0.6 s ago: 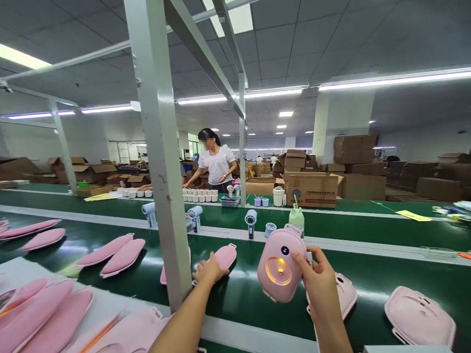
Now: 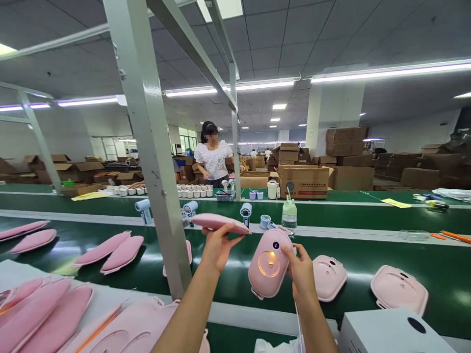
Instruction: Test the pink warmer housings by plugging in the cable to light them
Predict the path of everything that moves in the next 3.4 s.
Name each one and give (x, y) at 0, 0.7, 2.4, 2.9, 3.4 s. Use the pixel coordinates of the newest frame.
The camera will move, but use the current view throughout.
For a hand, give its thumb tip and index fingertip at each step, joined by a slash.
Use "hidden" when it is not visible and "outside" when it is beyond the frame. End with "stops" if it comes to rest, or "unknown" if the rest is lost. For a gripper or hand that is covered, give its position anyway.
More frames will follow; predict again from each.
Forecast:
white charging cable: (298, 319) hidden (241, 294) (291, 307) (254, 330)
pink warmer housing: (270, 263) (262, 275) stops
pink warmer housing: (219, 224) (228, 255) hidden hidden (203, 297)
left hand: (232, 222)/(227, 215) (212, 269)/(207, 256) unknown

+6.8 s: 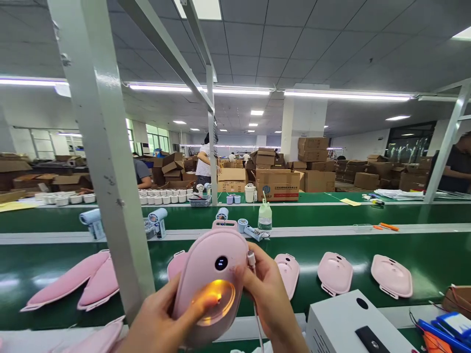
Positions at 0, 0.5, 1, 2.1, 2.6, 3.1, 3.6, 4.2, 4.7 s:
white charging cable: (258, 319) (276, 323) (278, 322) (276, 321) (257, 329) (223, 321) outside (215, 304) (221, 315)
pink warmer housing: (211, 286) (248, 255) (255, 262) (251, 278) (247, 280) stops
pink warmer housing: (178, 266) (178, 266) (200, 263) (198, 304) (188, 307) (170, 316) (169, 317) (160, 309) (163, 310)
right hand: (237, 263)/(232, 246) (256, 243)/(259, 241) (265, 246)/(266, 247) (270, 251)/(272, 249) (227, 277)/(219, 290) (221, 321)/(237, 345) (217, 322)/(213, 336) (204, 309)/(201, 328) (200, 314)/(201, 334)

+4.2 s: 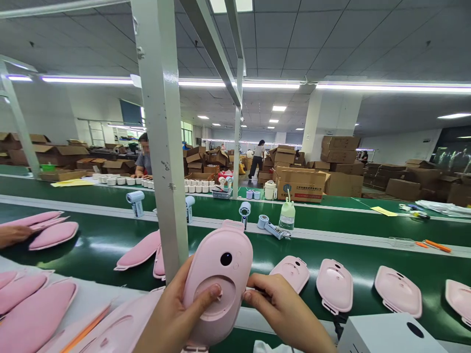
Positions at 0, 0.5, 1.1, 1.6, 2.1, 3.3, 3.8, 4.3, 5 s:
white charging cable: (250, 291) (260, 303) (276, 322) (296, 319) (291, 318) (311, 306) (309, 311) (308, 315) (313, 323)
pink warmer housing: (217, 286) (223, 288) (233, 291) (263, 280) (263, 288) hidden hidden hidden (309, 248)
right hand: (241, 294)/(238, 311) (244, 298)/(243, 317) (250, 266)/(248, 253) (270, 255)/(269, 241) (263, 261)/(261, 246) (305, 238)/(289, 246) unknown

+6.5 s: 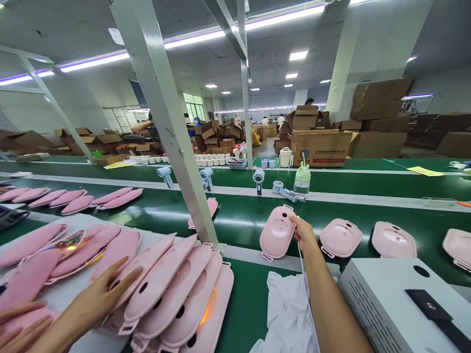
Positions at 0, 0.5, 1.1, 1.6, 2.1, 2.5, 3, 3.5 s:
white charging cable: (304, 279) (296, 265) (294, 266) (300, 253) (286, 261) (265, 235) (256, 248) (258, 244)
pink warmer housing: hidden hidden (238, 233) (244, 210) (258, 240) (221, 233) (223, 234) (227, 233)
right hand: (290, 215)/(289, 214) (267, 239)/(266, 237) (270, 214)/(271, 215) (283, 208)/(280, 202) (298, 203)/(285, 204) (253, 237)/(248, 248) (249, 253)/(267, 274) (249, 253)/(244, 245)

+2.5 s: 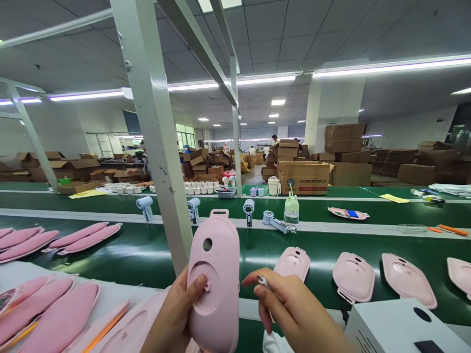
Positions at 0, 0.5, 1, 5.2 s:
white charging cable: (263, 282) (253, 301) (254, 294) (306, 292)
left hand: (210, 268)/(210, 264) (219, 282)/(213, 267) (223, 275)/(216, 258) unknown
right hand: (249, 286)/(243, 300) (245, 309)/(267, 338) (244, 308)/(238, 296) (308, 231)/(290, 235)

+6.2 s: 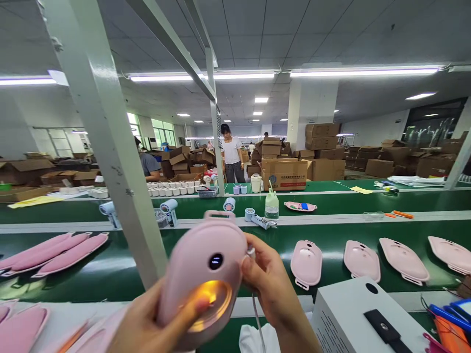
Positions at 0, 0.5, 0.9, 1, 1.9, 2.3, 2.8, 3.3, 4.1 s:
white charging cable: (256, 312) (281, 289) (281, 292) (281, 297) (280, 291) (273, 296) (204, 272) (211, 274) (225, 279)
pink warmer housing: hidden (274, 243) (271, 243) (267, 250) (261, 259) (247, 263) stops
pink warmer housing: (213, 254) (216, 253) (215, 247) (215, 236) (206, 265) (201, 252) (186, 251) (188, 248) (176, 285)
right hand: (239, 255)/(229, 238) (266, 229)/(268, 225) (267, 229)/(268, 228) (270, 232)/(268, 232) (275, 242)/(275, 241) (261, 233)/(257, 235) (200, 276)/(205, 300) (206, 275)/(213, 298) (213, 284)/(207, 294)

